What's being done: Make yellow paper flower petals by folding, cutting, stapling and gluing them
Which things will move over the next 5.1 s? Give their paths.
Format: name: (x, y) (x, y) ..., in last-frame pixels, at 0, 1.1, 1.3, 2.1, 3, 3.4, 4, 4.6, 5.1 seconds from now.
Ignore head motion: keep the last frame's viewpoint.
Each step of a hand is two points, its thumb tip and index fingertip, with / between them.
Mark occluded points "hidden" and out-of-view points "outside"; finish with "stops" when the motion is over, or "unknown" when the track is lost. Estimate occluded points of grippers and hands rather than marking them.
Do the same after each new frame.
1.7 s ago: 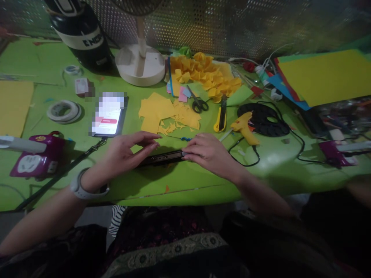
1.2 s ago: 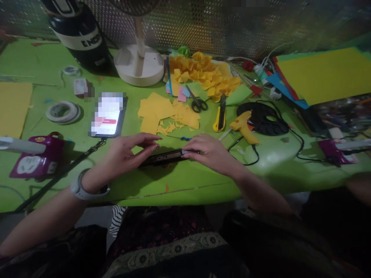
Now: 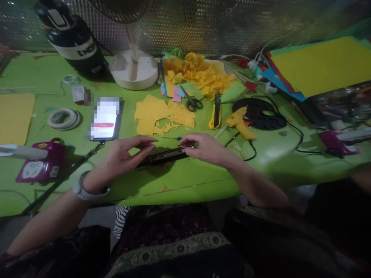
black stapler: (166, 156) (140, 161) (139, 161) (175, 149) (157, 155) (159, 155) (158, 154) (139, 145) (113, 154)
folded yellow paper petals: hidden hidden hidden hidden hidden hidden hidden (182, 117) (175, 147)
thin blue pen-like tool: (180, 138) (180, 138) (180, 138) hidden (186, 139) (187, 134) (202, 109) (205, 112) (209, 116)
left hand: (152, 149)/(156, 141) (119, 169)/(114, 164) (117, 173)/(113, 163) (180, 156)/(174, 141) (162, 162)/(162, 149) (162, 161)/(164, 147) (157, 158)/(159, 147) (146, 145)/(144, 121) (179, 154)/(178, 136)
right hand: (185, 150)/(178, 147) (164, 166)/(156, 147) (164, 168)/(156, 148) unknown

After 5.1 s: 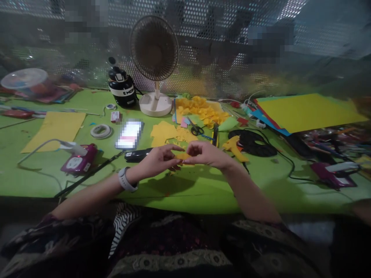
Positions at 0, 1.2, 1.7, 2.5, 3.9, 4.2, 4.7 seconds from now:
black stapler: (137, 155) (137, 155) (137, 155) (137, 155) hidden (155, 153) (159, 155)
folded yellow paper petals: (181, 156) (179, 156) (179, 156) (179, 156) (173, 153) (172, 154) (174, 157)
left hand: (183, 161)/(183, 150) (177, 156)/(176, 158) stops
right hand: (182, 162)/(188, 156) (179, 156)/(185, 157) (178, 155)/(184, 157) (179, 157)/(186, 158) (174, 154)/(183, 156) (175, 155)/(181, 158) (176, 158)/(182, 160)

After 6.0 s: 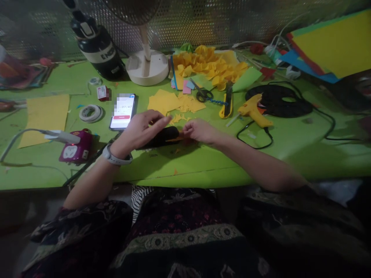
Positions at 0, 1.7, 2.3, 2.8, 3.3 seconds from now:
left hand: (171, 120)/(168, 126) (181, 116)/(178, 113) unknown

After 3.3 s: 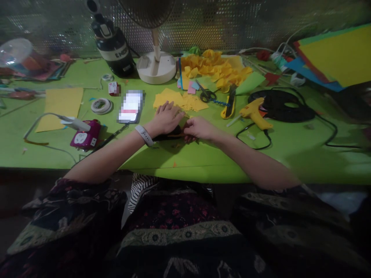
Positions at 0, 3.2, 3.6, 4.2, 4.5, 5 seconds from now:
black stapler: (168, 134) hidden hidden (168, 131) (166, 130) (155, 95)
folded yellow paper petals: (179, 134) hidden hidden (183, 129) (182, 130) (185, 117)
right hand: (183, 134)/(184, 134) (162, 142)/(139, 123) unknown

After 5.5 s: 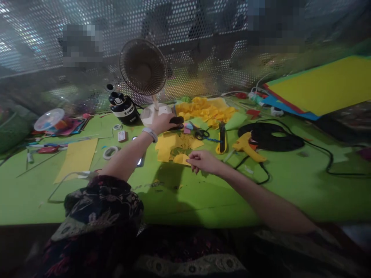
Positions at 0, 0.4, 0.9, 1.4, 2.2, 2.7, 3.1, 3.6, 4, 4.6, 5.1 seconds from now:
black stapler: (176, 122) (176, 124) (169, 128) stops
folded yellow paper petals: (182, 159) (181, 159) (180, 156) (175, 160) (176, 162) (176, 164) (178, 164) (178, 165) (178, 165) stops
left hand: (177, 125)/(175, 120) (177, 126)/(175, 118) (177, 160)/(179, 149) (171, 161)/(173, 154) (171, 162)/(174, 155) (173, 164)/(176, 157) (173, 164)/(177, 158) (173, 164)/(177, 158) (173, 164)/(177, 158) (174, 165)/(177, 159) (178, 174)/(181, 163)
right hand: (186, 161)/(190, 164) (186, 161)/(190, 164) (183, 159)/(187, 163) (178, 163)/(181, 169) (178, 162)/(180, 169) (179, 161)/(181, 171) (179, 163)/(180, 171) (180, 162)/(181, 172) (180, 161)/(181, 171) (179, 170)/(180, 171) (178, 168)/(179, 169)

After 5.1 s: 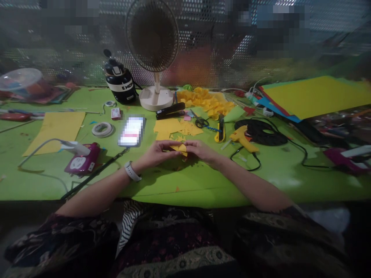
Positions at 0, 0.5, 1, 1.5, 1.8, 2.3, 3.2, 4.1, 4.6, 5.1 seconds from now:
folded yellow paper petals: (181, 149) (181, 153) (180, 152) (180, 156) (181, 157) (180, 154) (180, 147) stops
left hand: (180, 154)/(183, 145) (182, 157)/(183, 149) (181, 158)/(184, 147) (182, 161)/(186, 151) (182, 159)/(185, 153) (182, 157)/(184, 149) (177, 151)/(182, 137) (173, 145)/(177, 140) (174, 146)/(177, 141) (175, 147)/(178, 142)
right hand: (180, 149)/(180, 151) (181, 155)/(180, 154) (182, 152)/(181, 153) (180, 159)/(179, 154) (180, 158)/(181, 155) (182, 151)/(181, 154) (183, 145)/(184, 148) (182, 147)/(182, 148) stops

